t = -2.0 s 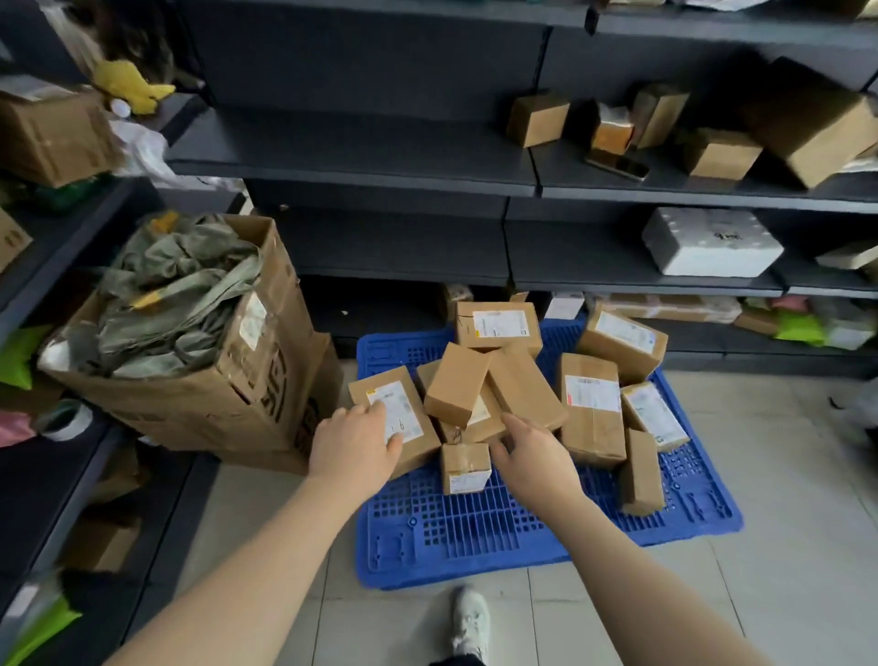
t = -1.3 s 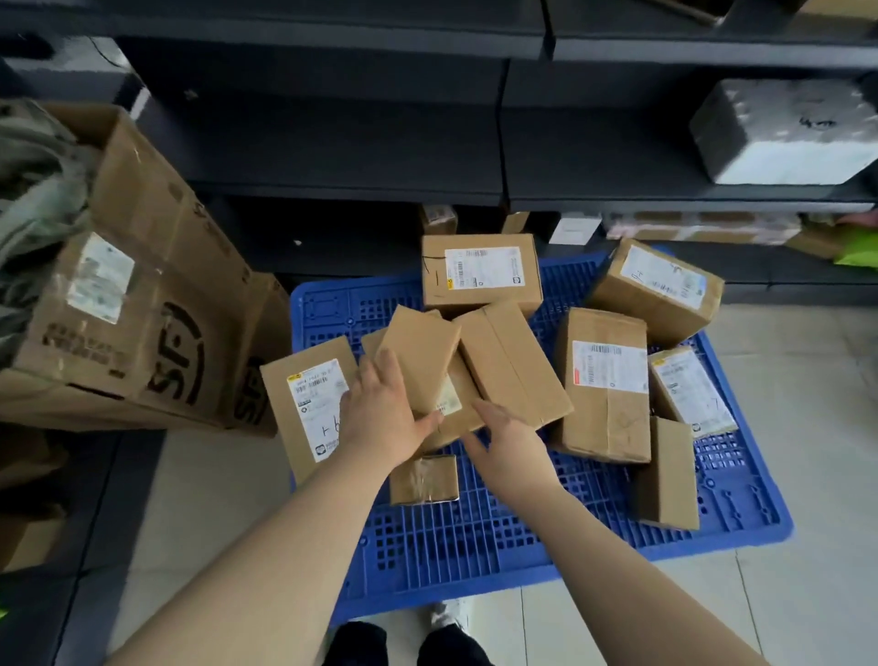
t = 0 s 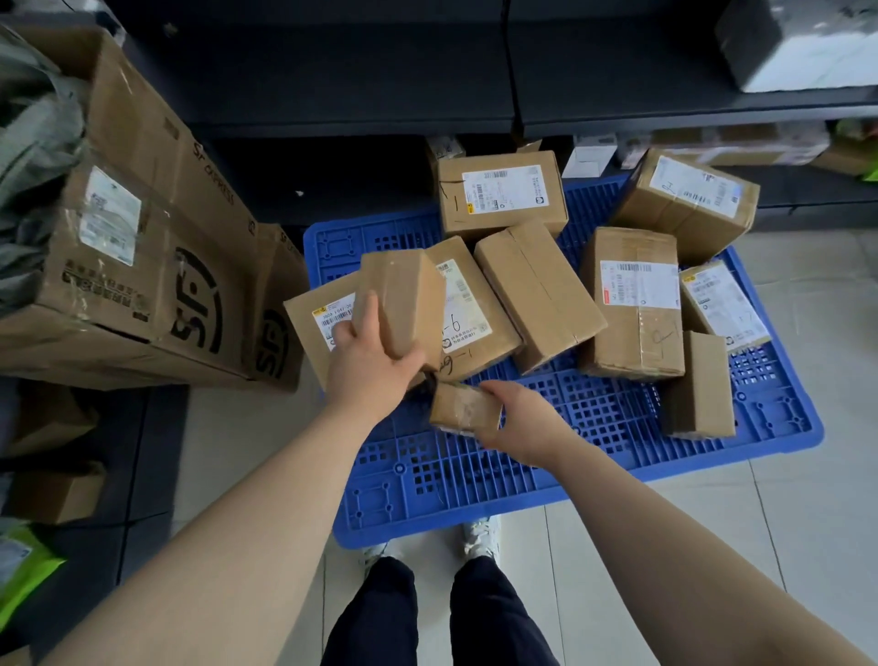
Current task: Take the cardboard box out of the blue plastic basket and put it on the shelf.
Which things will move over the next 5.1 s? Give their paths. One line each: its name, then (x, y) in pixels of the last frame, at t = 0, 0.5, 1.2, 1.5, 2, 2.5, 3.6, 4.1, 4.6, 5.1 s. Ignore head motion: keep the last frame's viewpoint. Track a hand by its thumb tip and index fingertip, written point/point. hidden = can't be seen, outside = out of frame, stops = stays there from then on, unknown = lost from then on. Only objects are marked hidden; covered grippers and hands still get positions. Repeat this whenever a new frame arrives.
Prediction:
small cardboard box marked 1-7: (403, 308) (370, 340) (361, 336) (364, 358) (355, 424) outside hidden hidden hidden hidden
smaller taped cardboard box marked 1-7: (464, 409) (488, 427) (502, 414) (502, 417) (471, 373) outside hidden hidden outside outside
left hand: (420, 342)/(369, 289) (351, 375)/(325, 336) (402, 376)/(332, 318) (379, 394)/(317, 343) (322, 467)/(291, 435) unknown
right hand: (472, 434)/(474, 395) (523, 389)/(510, 379) (451, 447)/(513, 387) (467, 458)/(515, 388) (463, 461)/(497, 331) outside unknown

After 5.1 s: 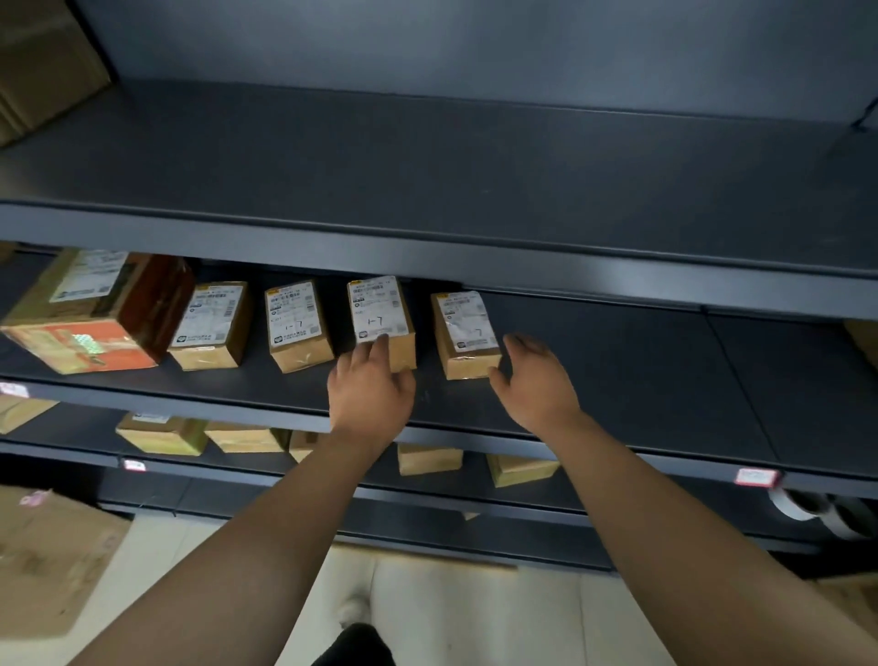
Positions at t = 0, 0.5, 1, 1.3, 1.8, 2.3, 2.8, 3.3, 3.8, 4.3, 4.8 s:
left hand: (403, 364)/(381, 332) (614, 500)/(592, 438) outside unknown
right hand: (493, 364)/(506, 338) (703, 515)/(716, 465) outside unknown

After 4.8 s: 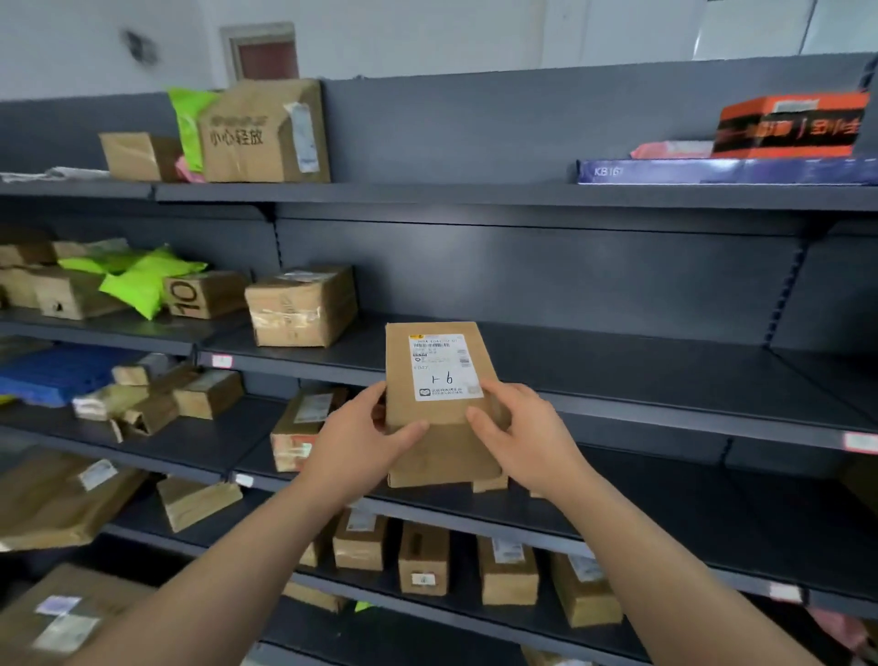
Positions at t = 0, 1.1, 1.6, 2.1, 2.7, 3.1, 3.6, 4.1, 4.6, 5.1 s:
cardboard box with white label marked 1-6: (442, 400) (389, 316) stops
left hand: (428, 418)/(405, 372) (371, 306)/(362, 294) (362, 306)/(355, 290) (435, 336)/(440, 327) outside unknown
right hand: (469, 403)/(475, 368) (396, 303)/(401, 294) (391, 301)/(401, 295) (468, 346)/(487, 341) outside unknown

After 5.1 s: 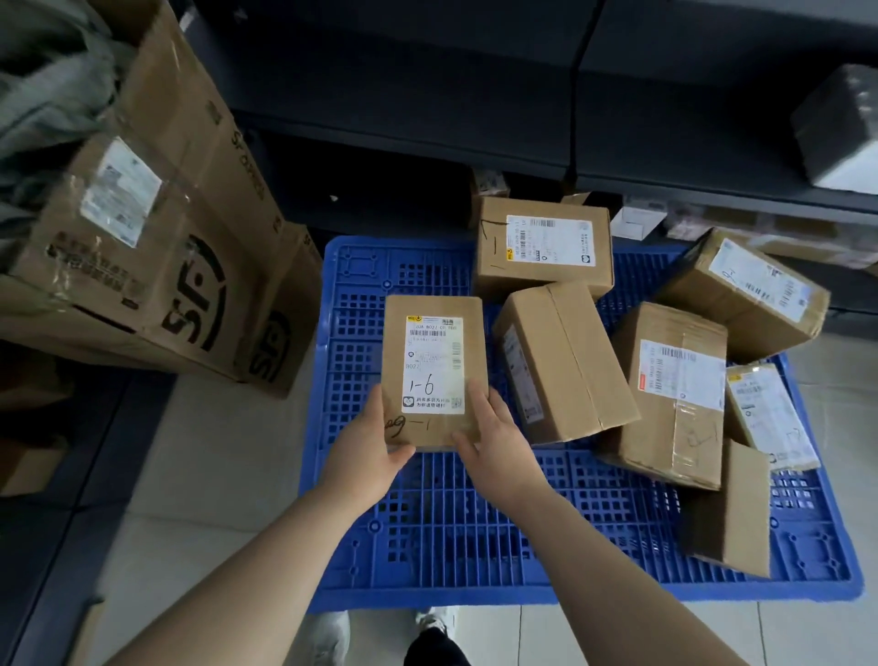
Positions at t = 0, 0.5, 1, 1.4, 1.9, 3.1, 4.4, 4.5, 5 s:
cardboard box with yellowish 1-6 label and scribble: (434, 371) (261, 345) hidden hidden hidden hidden hidden hidden hidden
left hand: (414, 440)/(383, 376) (254, 475)/(136, 382) unknown
right hand: (457, 429)/(470, 369) (315, 420)/(293, 320) unknown

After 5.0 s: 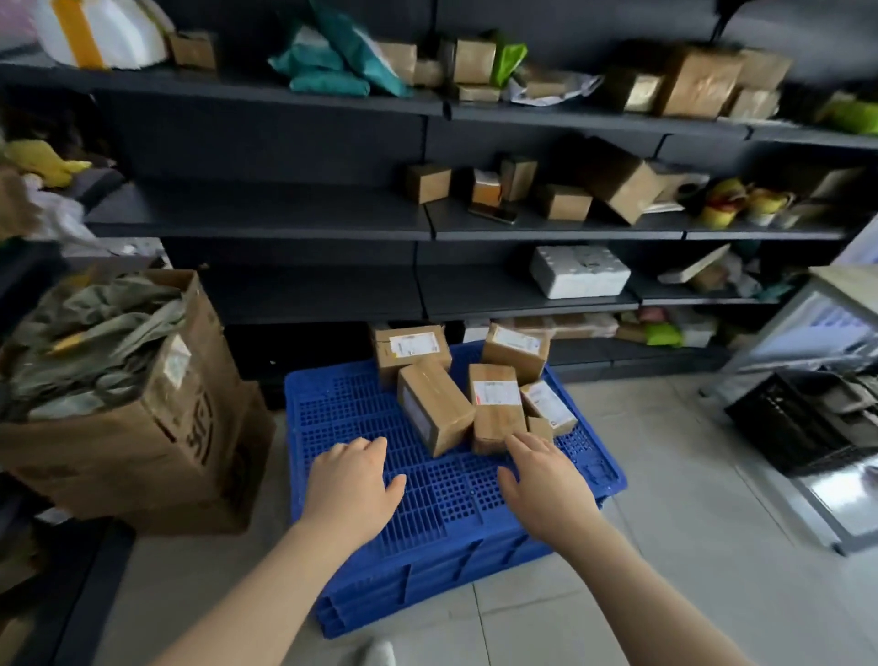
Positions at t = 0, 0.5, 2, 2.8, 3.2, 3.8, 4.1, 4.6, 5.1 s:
cardboard box with taped seam, marked 1-6: (435, 406) (435, 406) (361, 374) hidden hidden hidden hidden hidden hidden
left hand: (408, 465)/(386, 429) (413, 412)/(399, 389) (366, 405)/(346, 381) unknown
right hand: (495, 460)/(497, 443) (454, 407)/(467, 386) (388, 379)/(378, 356) unknown

